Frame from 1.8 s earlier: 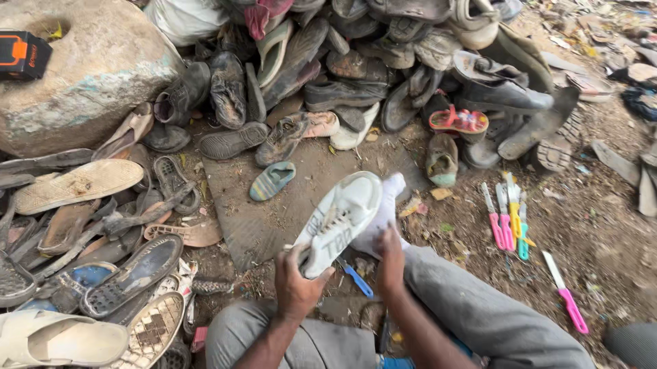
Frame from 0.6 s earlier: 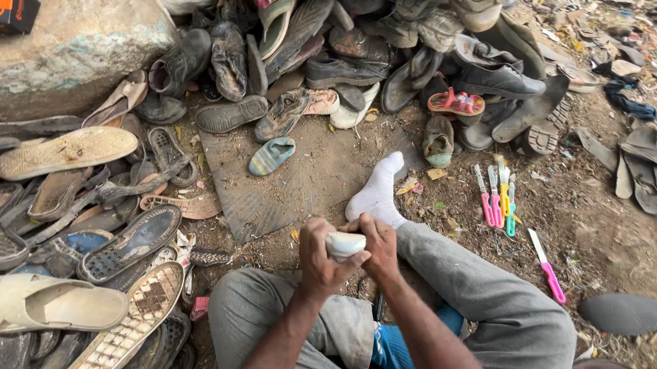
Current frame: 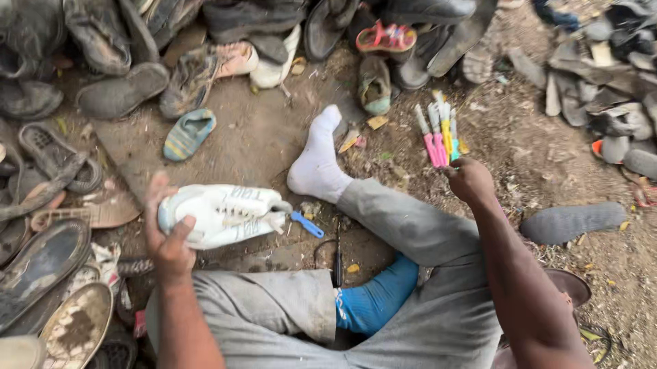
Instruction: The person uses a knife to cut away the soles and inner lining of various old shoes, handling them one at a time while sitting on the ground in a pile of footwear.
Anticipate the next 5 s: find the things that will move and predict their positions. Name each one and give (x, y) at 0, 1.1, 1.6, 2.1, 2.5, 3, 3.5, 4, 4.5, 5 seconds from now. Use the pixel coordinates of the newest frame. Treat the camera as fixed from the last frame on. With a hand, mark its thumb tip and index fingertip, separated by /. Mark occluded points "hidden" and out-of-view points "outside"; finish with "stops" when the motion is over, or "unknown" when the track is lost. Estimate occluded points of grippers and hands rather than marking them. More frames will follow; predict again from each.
white sneaker: (224, 215) (228, 207) (230, 207) (257, 223) (279, 222) (291, 236) (277, 222) (241, 218) (241, 215) (213, 202)
black-handled screwdriver: (338, 258) (256, 245) (287, 232) (336, 227) (358, 208) (361, 213) (359, 205) (306, 236) (308, 246) (338, 227)
left hand: (190, 219)/(173, 187) (174, 199)/(175, 184) (184, 197)/(185, 183) (178, 215)/(185, 211) (207, 193)/(216, 199) (220, 199)/(256, 202) (202, 184)/(222, 202) (202, 195)/(183, 171) (217, 197)/(196, 160) (157, 194)/(150, 156)
right hand: (433, 167)/(435, 168) (261, 259)/(261, 243) (279, 243)/(277, 227) (321, 233)/(320, 219) (332, 225)/(343, 215) (352, 230)/(350, 224) (332, 229)/(350, 219) (291, 253)/(301, 246) (292, 261)/(302, 257) (335, 232)/(340, 223)

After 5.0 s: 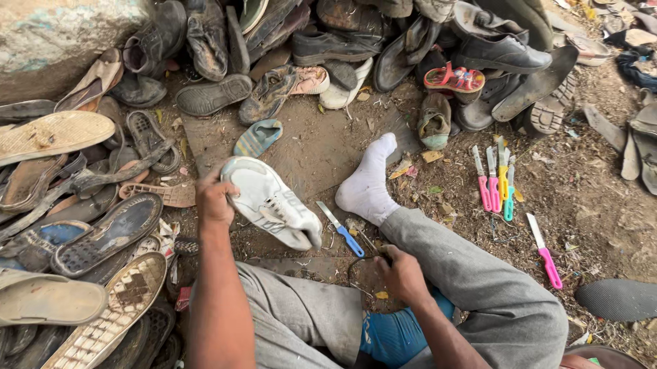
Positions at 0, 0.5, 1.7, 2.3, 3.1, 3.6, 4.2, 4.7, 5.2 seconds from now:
white sneaker: (271, 203) (306, 172) (315, 203) (314, 208) (321, 209) (322, 211) (333, 213) (334, 215) (339, 212)
black-handled screwdriver: (378, 251) (473, 208) stops
blue-handled knife: (342, 230) (342, 230) (349, 224) (338, 245) (337, 254) (333, 275) (353, 266) (354, 260) (360, 256)
left hand: (229, 187)/(230, 154) (334, 203)/(312, 204) (310, 231)/(305, 215) (311, 240)/(309, 240) (316, 238)/(310, 231) (319, 235)/(312, 228) (331, 238)/(328, 236) (331, 242)/(329, 237) (338, 260)/(342, 256)
right hand: (375, 256)/(380, 248) (369, 255)/(371, 240) (353, 253)/(357, 247) (348, 262)/(345, 244) (350, 274)/(342, 248) (336, 290)/(337, 292) (360, 275)/(358, 265) (362, 274)/(360, 259) (375, 274)/(370, 255)

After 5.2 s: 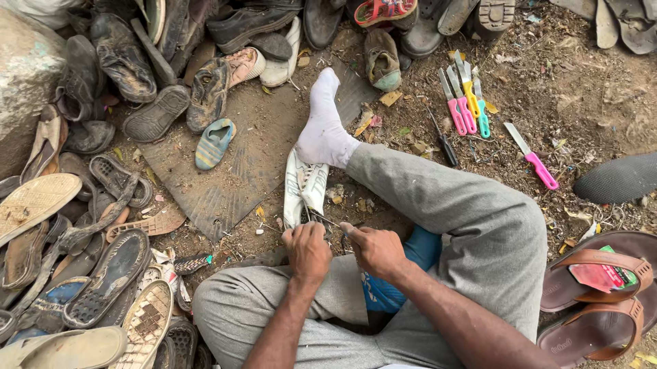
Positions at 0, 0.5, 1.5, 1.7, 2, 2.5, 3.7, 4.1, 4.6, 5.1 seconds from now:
white sneaker: (306, 190) (307, 193) (330, 193) (335, 193) (338, 193) (344, 186) (353, 178) (352, 189) (296, 226) (296, 222)
blue-handled knife: (337, 225) (331, 226) (358, 260) (359, 243) (359, 236) (369, 247) (371, 238) (375, 244) (347, 212) (339, 213)
left hand: (318, 235)/(321, 230) (319, 231)/(313, 235) (333, 220)/(326, 220) (336, 219)/(333, 219) (334, 219)/(330, 218) (360, 238)/(359, 209) (354, 175)/(357, 176) (368, 215)/(364, 215) (339, 196)/(327, 206) (328, 188)/(324, 203)
right hand: (351, 239)/(342, 222) (346, 237)/(333, 222) (359, 276)/(362, 269) (355, 251)/(362, 244) (357, 242)/(361, 240) (366, 255)/(366, 245) (366, 245)/(376, 235) (369, 250)/(368, 249) (344, 215)/(345, 212) (335, 217)/(340, 218)

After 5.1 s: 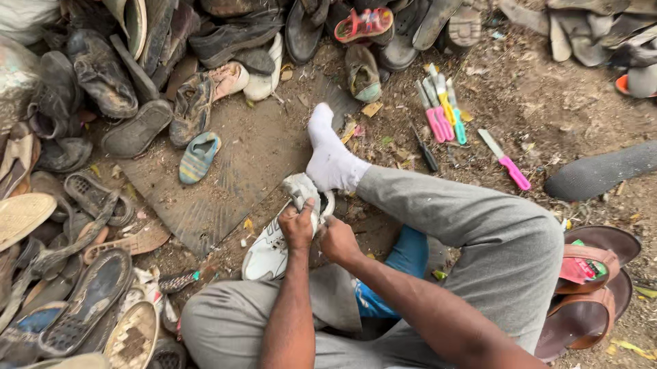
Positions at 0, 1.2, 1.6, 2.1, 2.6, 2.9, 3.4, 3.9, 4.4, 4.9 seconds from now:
white sneaker: (282, 236) (290, 221) (294, 216) (295, 213) (294, 214) (293, 212) (301, 206) (312, 208) stops
blue-handled knife: (324, 224) (325, 223) (324, 212) (319, 228) (324, 265) (328, 259) (339, 231) (343, 230) (347, 248) (355, 270)
left hand: (313, 200)/(309, 215) (279, 172)/(285, 178) (311, 180)/(304, 178) (284, 181)/(285, 175) (266, 175)/(270, 167) (290, 191)/(273, 190) (316, 214)/(311, 228) (322, 209)/(321, 215) (315, 209)/(325, 221) (305, 214)/(308, 212)
right hand: (322, 229)/(326, 229) (326, 226)/(322, 213) (323, 214)/(321, 208) (318, 228)/(319, 224) (321, 271)/(324, 266) (326, 267)/(329, 261) (343, 241)/(343, 227) (343, 233)/(347, 233) (349, 256)/(355, 254) (356, 280)/(361, 277)

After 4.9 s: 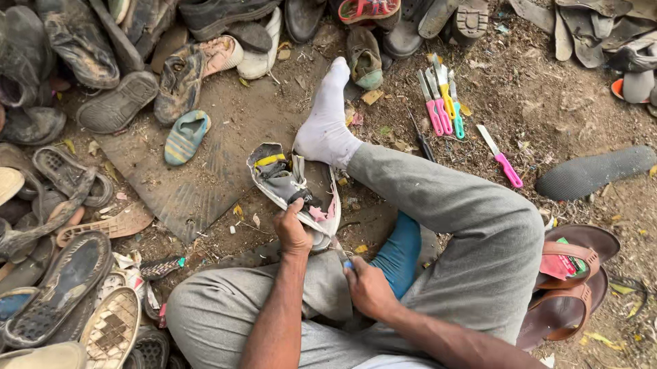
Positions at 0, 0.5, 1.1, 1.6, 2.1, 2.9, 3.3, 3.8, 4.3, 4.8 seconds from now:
white sneaker: (303, 195) (312, 199) (304, 206) (298, 207) (316, 190) (324, 186) (326, 183) (328, 191) (318, 192) (310, 190)
blue-handled knife: (345, 260) (332, 247) (330, 265) (346, 258) (360, 242) (352, 247) (345, 245) (341, 230) (361, 235) (324, 169)
left hand: (296, 201)/(300, 199) (286, 201)/(298, 199) (274, 213)/(242, 182) (312, 244)/(309, 242) (346, 213)/(339, 216) (352, 199)/(341, 198) (342, 189)/(333, 189) (335, 192)/(332, 194) (325, 257)/(324, 230) (298, 171)/(282, 171)
right hand: (345, 270)/(351, 267) (329, 261)/(332, 257) (330, 271)/(332, 268) (341, 264)/(342, 267) (361, 247)/(362, 248) (349, 251)/(355, 249) (339, 246)/(346, 240) (332, 234)/(338, 239) (356, 248)/(355, 254) (333, 179)/(327, 166)

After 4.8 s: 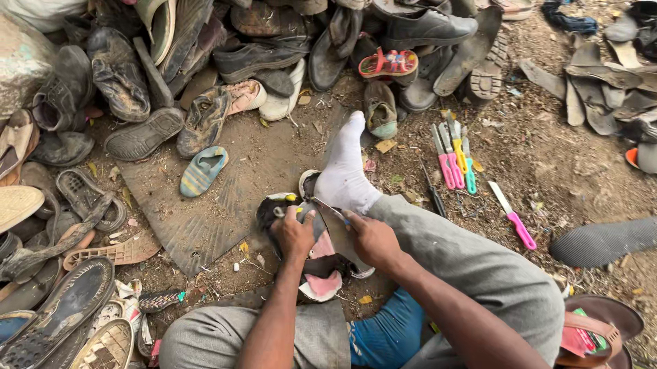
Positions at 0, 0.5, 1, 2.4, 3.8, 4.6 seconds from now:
white sneaker: (323, 234) (312, 228) (319, 227) (337, 226) (325, 224) (312, 232)
white sneaker upper with dark and pink lining: hidden hidden hidden (299, 303) (274, 263) (256, 305)
blue-handled knife: (341, 216) (317, 212) (335, 240) (352, 280) (338, 287) (328, 284)
left hand: (314, 213)/(298, 212) (301, 207)/(297, 211) (297, 214)/(293, 220) (319, 298)/(311, 306) (326, 308)/(325, 313) (320, 361)/outside
right hand: (349, 227)/(344, 213) (332, 231)/(322, 210) (346, 267)/(341, 237) (366, 295)/(354, 277) (366, 315)/(344, 283) (351, 307)/(332, 283)

